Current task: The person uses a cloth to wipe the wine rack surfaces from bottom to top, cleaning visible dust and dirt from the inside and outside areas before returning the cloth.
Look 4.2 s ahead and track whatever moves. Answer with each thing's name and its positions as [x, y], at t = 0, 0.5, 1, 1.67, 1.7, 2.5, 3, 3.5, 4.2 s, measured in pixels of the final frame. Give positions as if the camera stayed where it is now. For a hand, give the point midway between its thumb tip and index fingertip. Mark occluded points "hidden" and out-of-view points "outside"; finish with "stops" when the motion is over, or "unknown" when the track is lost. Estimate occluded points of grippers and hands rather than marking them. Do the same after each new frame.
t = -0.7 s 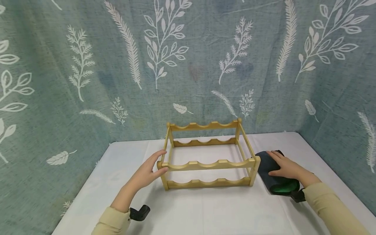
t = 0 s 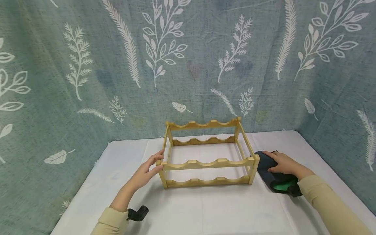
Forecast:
dark gray and green cloth: [277, 172] [277, 170] [288, 166] [261, 186] [257, 188] [197, 209] [190, 202] [206, 201] [245, 200]
right hand: [257, 161] [262, 157] [272, 151] [242, 174] [239, 175] [179, 198] [171, 194] [186, 192] [226, 189]

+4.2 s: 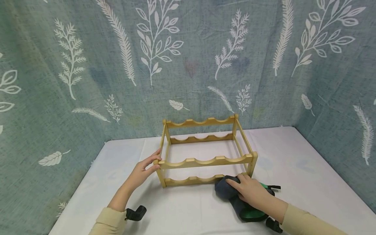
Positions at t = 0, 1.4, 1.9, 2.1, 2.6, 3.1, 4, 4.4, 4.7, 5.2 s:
dark gray and green cloth: [244, 198] [190, 198] [214, 198] [227, 198] [258, 198] [261, 197] [265, 190] [263, 194] [268, 185] [264, 180]
right hand: [224, 187] [171, 191] [194, 189] [207, 188] [237, 187] [241, 188] [246, 181] [244, 186] [247, 177] [246, 176]

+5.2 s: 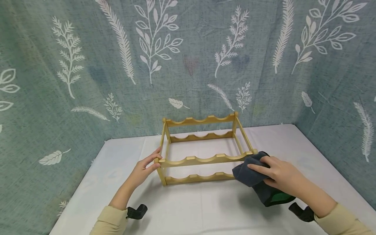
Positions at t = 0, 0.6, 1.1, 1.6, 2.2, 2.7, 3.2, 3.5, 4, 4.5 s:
dark gray and green cloth: [264, 178] [262, 192] [270, 175] [234, 183] [189, 184] [184, 181] [223, 178] [251, 180] [241, 186] [180, 188]
right hand: [246, 174] [243, 184] [254, 165] [219, 175] [171, 174] [167, 172] [207, 169] [236, 169] [226, 180] [164, 183]

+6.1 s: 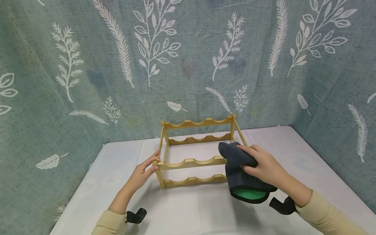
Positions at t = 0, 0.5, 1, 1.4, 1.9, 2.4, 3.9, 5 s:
dark gray and green cloth: [246, 172] [219, 135] [203, 140] [205, 145] [204, 148] [200, 157] [204, 166] [196, 168]
wooden wine rack: [203, 154] [203, 154] [202, 154] [201, 155] [202, 158] [204, 167] [205, 172] [206, 172]
left hand: [153, 164] [152, 164] [152, 165] [151, 166] [151, 171] [150, 182] [148, 189] [148, 188]
right hand: [232, 155] [205, 121] [188, 130] [190, 134] [190, 139] [184, 147] [187, 158] [178, 158]

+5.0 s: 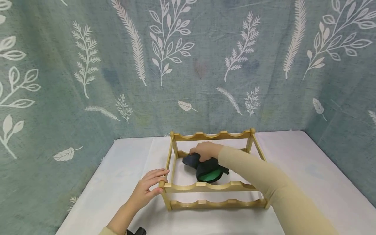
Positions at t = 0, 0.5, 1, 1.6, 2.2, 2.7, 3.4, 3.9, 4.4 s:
dark gray and green cloth: [205, 168] [207, 167] [241, 167] [198, 158] [204, 150] [200, 150] [194, 151] [208, 150] hidden
right hand: [188, 157] [192, 157] [227, 156] [182, 148] [190, 139] unknown

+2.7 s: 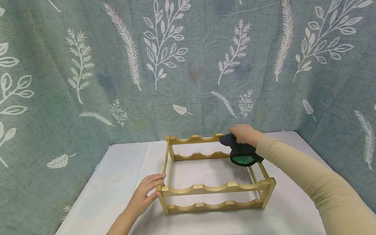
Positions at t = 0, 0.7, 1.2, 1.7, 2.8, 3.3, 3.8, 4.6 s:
dark gray and green cloth: [196, 153] [190, 153] [203, 152] hidden [265, 148] [265, 154] [265, 156] [259, 170]
wooden wine rack: [213, 175] [212, 175] [212, 175] [213, 175] [213, 175] [213, 175] [212, 174] [202, 166]
left hand: [156, 188] [156, 189] [157, 188] [157, 189] [158, 188] [157, 188] [157, 185] [142, 152]

